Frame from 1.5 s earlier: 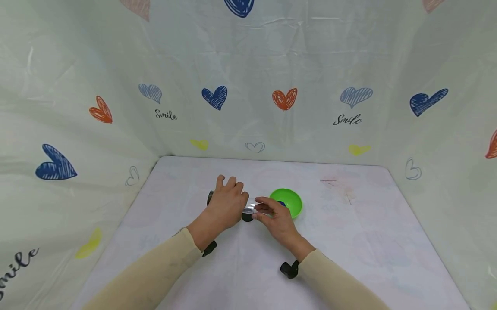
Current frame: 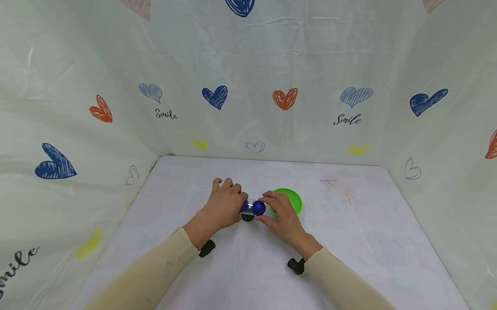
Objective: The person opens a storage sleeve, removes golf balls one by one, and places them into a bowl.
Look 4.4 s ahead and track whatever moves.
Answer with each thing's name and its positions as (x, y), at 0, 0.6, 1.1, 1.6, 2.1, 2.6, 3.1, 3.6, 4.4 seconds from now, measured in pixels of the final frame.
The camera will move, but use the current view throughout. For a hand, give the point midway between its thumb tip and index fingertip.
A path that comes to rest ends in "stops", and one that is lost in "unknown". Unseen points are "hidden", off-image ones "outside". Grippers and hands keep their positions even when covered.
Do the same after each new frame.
blue golf ball: (259, 208) (260, 206) (267, 203) (284, 197) (293, 196) (293, 198) (294, 197) (293, 199) hidden
right hand: (256, 212) (257, 211) (265, 207) (283, 201) (292, 199) (293, 201) (293, 199) (292, 200) (263, 202)

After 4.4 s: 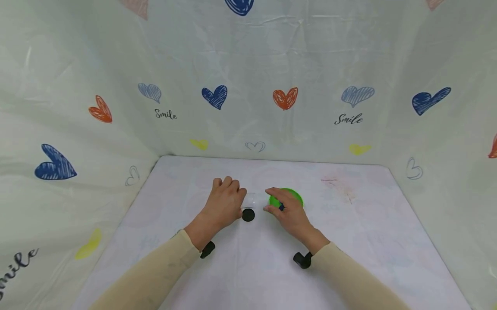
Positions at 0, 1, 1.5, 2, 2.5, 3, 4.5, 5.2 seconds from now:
clear plastic sleeve tube with black end: (235, 200) (233, 200) (233, 200) (231, 200) (231, 201) (229, 200) (225, 200) (210, 203)
blue golf ball: hidden hidden (253, 205) (256, 206) (262, 203) (284, 200) (293, 206) (292, 206)
left hand: (235, 204) (235, 204) (236, 205) (236, 206) (235, 205) (229, 205) (229, 200) (206, 199)
right hand: (263, 202) (250, 208) (250, 209) (252, 209) (258, 206) (281, 204) (293, 203) (296, 203)

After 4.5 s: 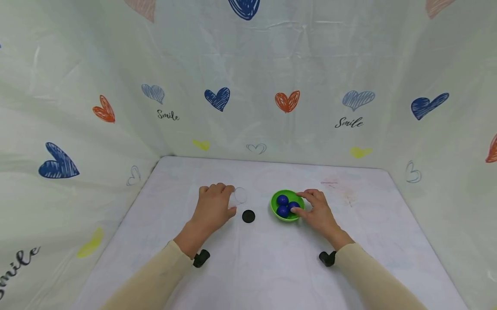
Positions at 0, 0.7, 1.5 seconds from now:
clear plastic sleeve tube with black end: (227, 201) (211, 204) (209, 205)
left hand: (230, 201) (208, 200) (203, 202)
right hand: (294, 204) (296, 204) (308, 200)

